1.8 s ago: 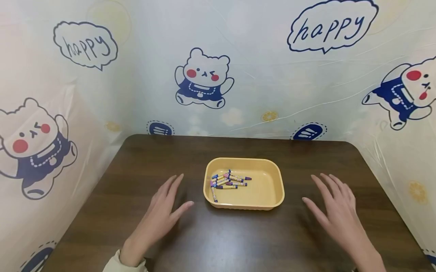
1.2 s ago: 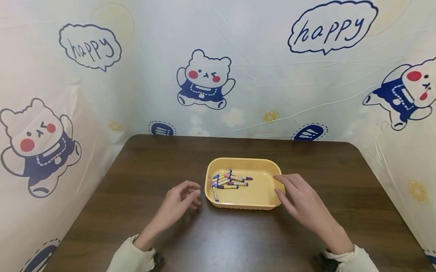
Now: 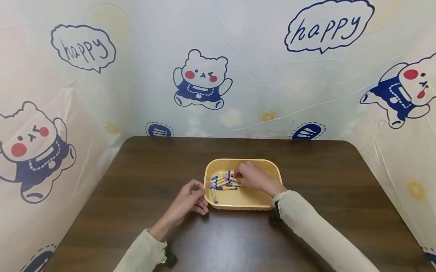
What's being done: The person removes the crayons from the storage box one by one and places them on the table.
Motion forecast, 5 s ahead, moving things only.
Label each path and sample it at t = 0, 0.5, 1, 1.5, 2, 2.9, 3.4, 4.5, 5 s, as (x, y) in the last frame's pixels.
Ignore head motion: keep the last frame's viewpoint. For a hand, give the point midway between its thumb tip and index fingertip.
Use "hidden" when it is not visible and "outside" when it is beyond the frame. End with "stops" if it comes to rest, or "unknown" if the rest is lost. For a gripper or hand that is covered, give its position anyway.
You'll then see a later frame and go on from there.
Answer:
pink crayon: (233, 179) (233, 181) (234, 181) (244, 175) (268, 175) (308, 175) (327, 192) stops
right hand: (231, 180) (231, 184) (232, 184) (240, 179) (261, 178) (302, 179) (321, 197) stops

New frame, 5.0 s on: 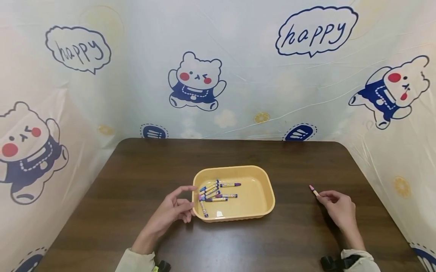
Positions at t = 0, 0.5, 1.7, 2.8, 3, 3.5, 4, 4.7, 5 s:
right hand: (313, 197) (314, 197) (318, 193) (302, 184) (290, 181) (259, 177) (233, 183) (202, 200) (199, 208)

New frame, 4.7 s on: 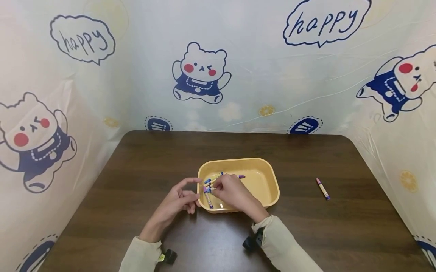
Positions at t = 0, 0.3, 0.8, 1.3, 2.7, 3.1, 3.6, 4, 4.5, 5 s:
light purple crayon: (208, 199) (208, 199) (207, 194) (208, 193) (213, 181) (231, 173) (259, 165) (281, 160) (314, 166) (323, 177)
right hand: (206, 192) (203, 200) (205, 201) (205, 199) (209, 185) (226, 177) (255, 171) (277, 166) (309, 169) (318, 182)

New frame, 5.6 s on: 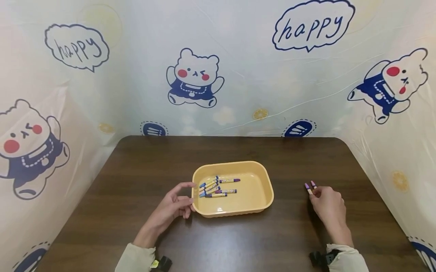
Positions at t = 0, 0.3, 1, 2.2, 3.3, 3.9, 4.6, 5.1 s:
right hand: (306, 196) (307, 197) (312, 192) (312, 194) (309, 183) (282, 179) (240, 181) (223, 184)

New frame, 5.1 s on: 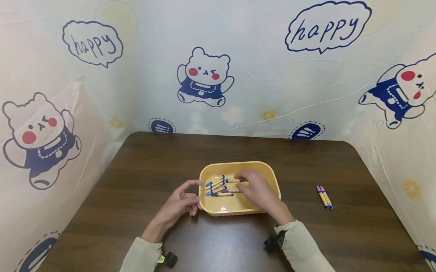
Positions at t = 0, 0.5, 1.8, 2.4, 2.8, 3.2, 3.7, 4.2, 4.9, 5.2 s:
dark purple crayon: (232, 191) (232, 191) (231, 187) (231, 185) (231, 181) (234, 176) (239, 174) (241, 174) (265, 174) (287, 177)
right hand: (230, 183) (230, 192) (227, 189) (226, 186) (228, 183) (231, 178) (234, 176) (236, 176) (260, 177) (282, 179)

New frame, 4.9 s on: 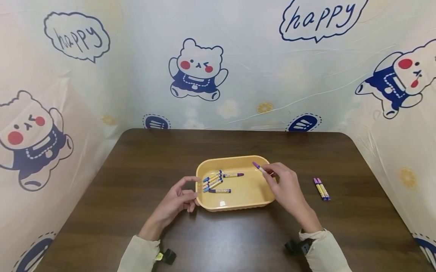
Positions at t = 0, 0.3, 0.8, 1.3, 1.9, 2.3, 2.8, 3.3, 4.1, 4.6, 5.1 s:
dark purple crayon: (261, 169) (283, 171) (314, 174) (318, 184) (315, 189) stops
right hand: (256, 172) (278, 174) (309, 178) (314, 185) (310, 191) (314, 191) (314, 187) (317, 187) (318, 191) stops

